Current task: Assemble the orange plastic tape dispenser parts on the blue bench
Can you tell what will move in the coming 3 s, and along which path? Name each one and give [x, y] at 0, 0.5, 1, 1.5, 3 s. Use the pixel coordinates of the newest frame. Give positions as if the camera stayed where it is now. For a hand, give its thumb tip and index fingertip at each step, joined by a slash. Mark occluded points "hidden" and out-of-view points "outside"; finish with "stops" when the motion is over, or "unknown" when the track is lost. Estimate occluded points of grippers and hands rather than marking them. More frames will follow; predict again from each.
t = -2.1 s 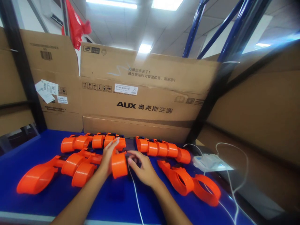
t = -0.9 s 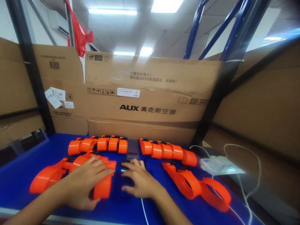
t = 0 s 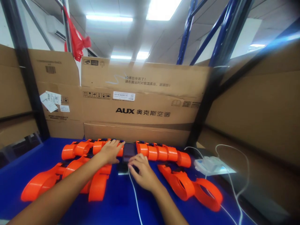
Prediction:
orange tape dispenser: [120, 150] [121, 146] [144, 168] [141, 167] [129, 178]
black blade cover: [125, 143] [134, 145] [143, 147] [144, 147] [131, 148]
left hand: [120, 159]/[126, 141] [119, 152]/[128, 136] [138, 182]/[155, 162] [111, 155]/[113, 148] [130, 151]/[130, 149]
right hand: [129, 166]/[128, 168] [131, 162]/[130, 164] [145, 149]/[143, 144] [144, 149]/[144, 145] [135, 158]/[136, 162]

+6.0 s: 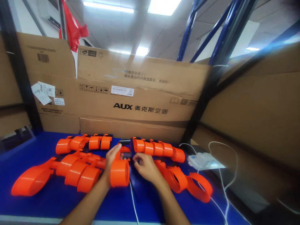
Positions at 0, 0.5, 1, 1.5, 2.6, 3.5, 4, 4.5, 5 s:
orange tape dispenser: [120, 171] [120, 172] [124, 172] [129, 179] [126, 178] [124, 182] [128, 181] [127, 183] [127, 183]
black blade cover: [125, 142] [125, 142] [127, 145] [129, 150] [126, 149] [123, 153] [126, 151] stops
left hand: [121, 145]/[119, 150] [122, 144]/[120, 149] [125, 146]/[125, 145] [132, 151]/[131, 152] [128, 148]/[128, 150] [128, 150]/[126, 154] [131, 154]/[129, 153] stops
right hand: [137, 162]/[133, 161] [137, 165]/[135, 166] [137, 155]/[136, 152] [136, 157]/[135, 147] [133, 158]/[131, 146] [132, 162]/[129, 148] [134, 160]/[131, 147] [134, 161]/[130, 149] [133, 160]/[132, 150]

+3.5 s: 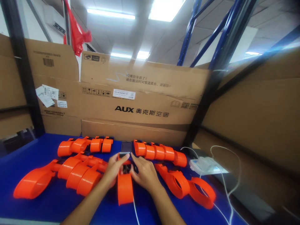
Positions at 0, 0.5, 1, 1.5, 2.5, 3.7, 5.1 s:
orange tape dispenser: [125, 186] [129, 185] [129, 187] [128, 187] [128, 188] [125, 186] [118, 177]
left hand: [129, 153]/[128, 157] [132, 157]/[131, 156] [132, 157]/[131, 157] [132, 158]/[130, 154] [133, 158]/[131, 157] [130, 155]/[130, 156] [119, 149]/[120, 153]
right hand: [134, 165]/[130, 151] [135, 163]/[133, 150] [135, 164]/[132, 152] [134, 163]/[133, 153] [135, 163]/[132, 156] [137, 157]/[136, 151] [127, 162]/[127, 161]

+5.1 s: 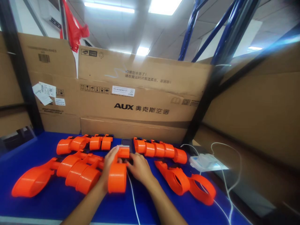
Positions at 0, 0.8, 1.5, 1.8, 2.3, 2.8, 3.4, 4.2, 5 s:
orange tape dispenser: [118, 175] [126, 183] [129, 183] [129, 183] [116, 176] [104, 169] [112, 166] stops
thin metal blade: hidden [130, 150] [130, 150] [131, 150] [134, 149] [134, 155] [125, 158] hidden hidden
left hand: [119, 147]/[120, 151] [128, 152]/[129, 150] stops
right hand: [127, 160]/[127, 159] [134, 152]/[133, 150] [135, 150]/[134, 150] [136, 150]/[135, 151] [138, 149]/[137, 151] [138, 152]/[138, 154] [129, 161]/[126, 157] [128, 168]/[126, 170] [126, 170]/[127, 171]

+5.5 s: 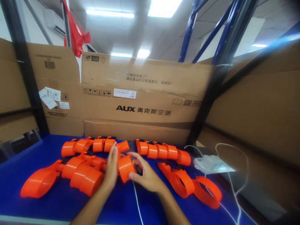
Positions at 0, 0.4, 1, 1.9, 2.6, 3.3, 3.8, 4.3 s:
orange tape dispenser: [125, 166] [130, 152] [118, 147] [119, 146] [119, 146] [118, 145] stops
orange tape dispenser: [109, 144] [109, 144] [110, 143] [110, 141] [133, 162] [148, 163] [145, 168] [131, 175]
right hand: [129, 173]/[129, 152] [145, 154]/[138, 145] [152, 149]/[141, 149] [153, 149]/[143, 151] [143, 153]/[138, 149] [151, 150]/[148, 148] [144, 154]/[141, 152] [133, 158]/[131, 158]

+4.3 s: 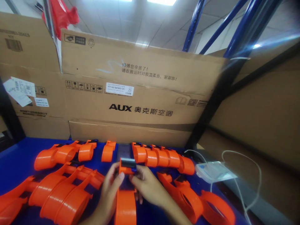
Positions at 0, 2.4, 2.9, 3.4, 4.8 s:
orange tape dispenser: [126, 202] hidden hidden [117, 201] [126, 208]
right hand: [128, 173]/[125, 171] [146, 165]/[145, 168] [144, 180]/[136, 170] [141, 183]/[135, 173] [133, 183]/[128, 168]

